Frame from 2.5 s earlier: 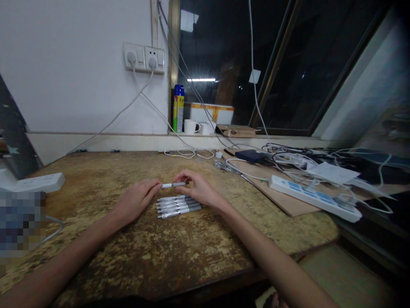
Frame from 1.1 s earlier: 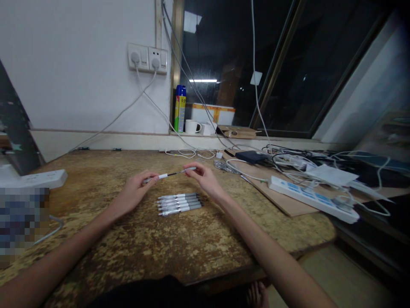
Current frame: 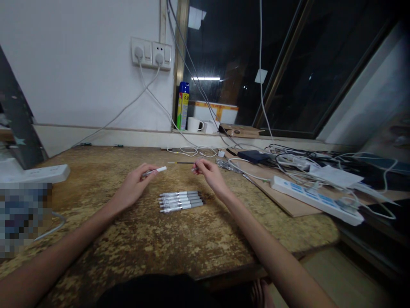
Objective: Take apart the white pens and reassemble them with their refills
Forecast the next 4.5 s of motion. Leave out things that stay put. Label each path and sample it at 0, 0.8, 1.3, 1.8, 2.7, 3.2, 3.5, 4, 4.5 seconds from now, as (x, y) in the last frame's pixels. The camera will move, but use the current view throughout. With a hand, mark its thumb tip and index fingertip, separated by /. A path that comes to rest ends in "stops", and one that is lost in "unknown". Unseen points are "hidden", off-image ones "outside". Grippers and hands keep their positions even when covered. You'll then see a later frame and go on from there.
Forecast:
gray pen grip section: (197, 170) (197, 168) (199, 173) (201, 173) hidden hidden (192, 169) (192, 168) (188, 171)
thin black ink refill: (182, 163) (180, 162) (183, 165) (183, 165) (177, 175) stops
left hand: (158, 172)/(161, 172) (161, 175)/(163, 173) (160, 174)/(162, 172) (159, 173)/(162, 171) (165, 177)/(169, 174) (166, 178)/(169, 175) (163, 175)/(165, 173) (163, 175)/(165, 173) (165, 176)/(168, 176)
right hand: (196, 160)/(194, 168) (193, 162)/(192, 165) (198, 158)/(195, 173) (200, 157)/(197, 174) (183, 172)/(183, 180) (185, 171)/(183, 178) (193, 167)/(190, 166) (191, 167)/(189, 166) (183, 174)/(182, 171)

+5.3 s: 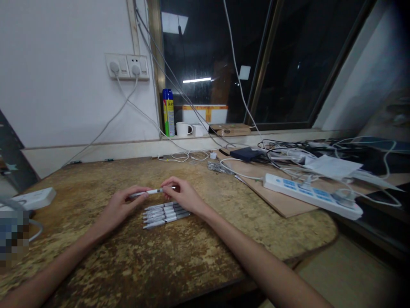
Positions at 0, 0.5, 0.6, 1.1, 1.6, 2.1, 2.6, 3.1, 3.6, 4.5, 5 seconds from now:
white pen barrel with clip: (151, 192) (158, 193) (156, 193) (159, 195) (161, 195) (167, 186) (167, 188) (167, 189) (167, 191) stops
gray pen grip section: (168, 188) (171, 189) (171, 190) (172, 193) (174, 192) (179, 184) (180, 186) (180, 186) (180, 189) stops
left hand: (149, 195)/(153, 192) (156, 193)/(156, 200) (156, 194)/(157, 199) (157, 198)/(159, 197) (158, 198)/(161, 195) (167, 189)/(167, 186) (166, 191)/(166, 190) (167, 192)/(167, 189) (166, 193)/(168, 190) stops
right hand: (162, 188)/(161, 189) (167, 184)/(165, 189) (167, 188)/(165, 191) (169, 189)/(165, 193) (170, 191)/(166, 192) (176, 182)/(172, 183) (175, 187)/(175, 188) (177, 185)/(176, 191) (176, 187)/(174, 188) stops

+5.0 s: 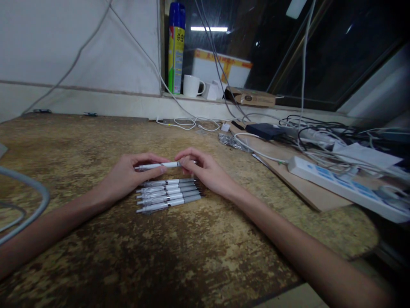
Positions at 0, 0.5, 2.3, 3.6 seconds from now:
white pen barrel with clip: (167, 165) (160, 154) (219, 145) (220, 145)
gray pen grip section: (184, 163) (183, 165) (204, 161) (205, 161)
left hand: (168, 169)/(169, 166) (165, 158)/(166, 154) unknown
right hand: (180, 161)/(177, 162) (178, 158)/(172, 161) (241, 113)/(221, 127) (245, 112)/(237, 127)

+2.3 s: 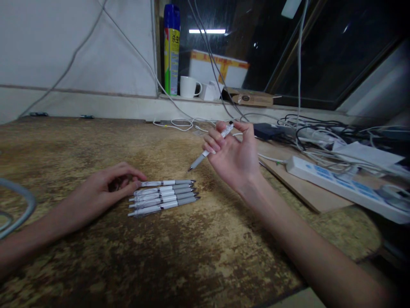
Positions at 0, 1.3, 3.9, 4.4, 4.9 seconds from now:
right hand: (233, 113)/(213, 128) (237, 112)/(230, 127) (240, 111)/(232, 129) (240, 110)/(234, 130) (236, 107)/(222, 129)

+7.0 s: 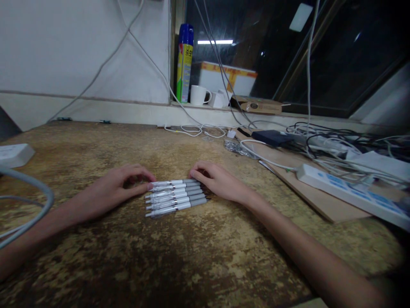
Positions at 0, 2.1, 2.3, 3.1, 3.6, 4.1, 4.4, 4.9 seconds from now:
white pen barrel with clip: (174, 182) (171, 156) stops
gray pen grip section: (192, 181) (185, 155) stops
white pen with gray grip: (177, 208) (171, 172) (171, 172) (171, 172) (171, 172) (171, 172) (170, 172) (168, 176)
white pen with gray grip: (176, 202) (171, 168) stops
white pen with gray grip: (175, 197) (171, 165) stops
white pen with gray grip: (174, 192) (171, 162) stops
white pen with gray grip: (174, 187) (171, 159) stops
right hand: (191, 173)/(192, 181) (192, 148)/(186, 144) (196, 148)/(189, 144) (202, 161)/(194, 159) (201, 161)/(194, 160) (200, 161)/(192, 161) (192, 170)/(187, 170) (186, 176)/(183, 174)

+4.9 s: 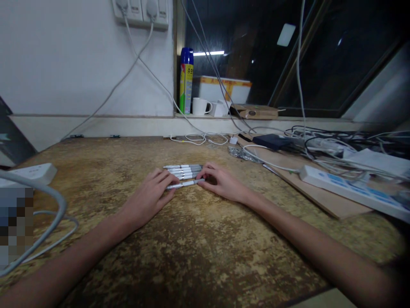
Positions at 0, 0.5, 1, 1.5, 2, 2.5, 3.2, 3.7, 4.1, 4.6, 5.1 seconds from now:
left hand: (177, 189)/(181, 187) (177, 189)/(181, 187) (175, 186)/(181, 183) (177, 186)/(179, 187) (176, 187)/(179, 187) (175, 186)/(179, 188) (174, 185)/(176, 189) (174, 184)/(176, 191) (172, 181)/(173, 195) (173, 180)/(175, 190) (175, 181)/(173, 194)
right hand: (201, 183)/(197, 182) (199, 183)/(198, 183) (198, 183)/(196, 182) (194, 179)/(196, 187) (193, 179)/(195, 186) (193, 179)/(195, 187) (192, 179)/(193, 186) (192, 178)/(194, 186) (191, 179)/(192, 185) (190, 181)/(188, 176) (192, 182)/(190, 177)

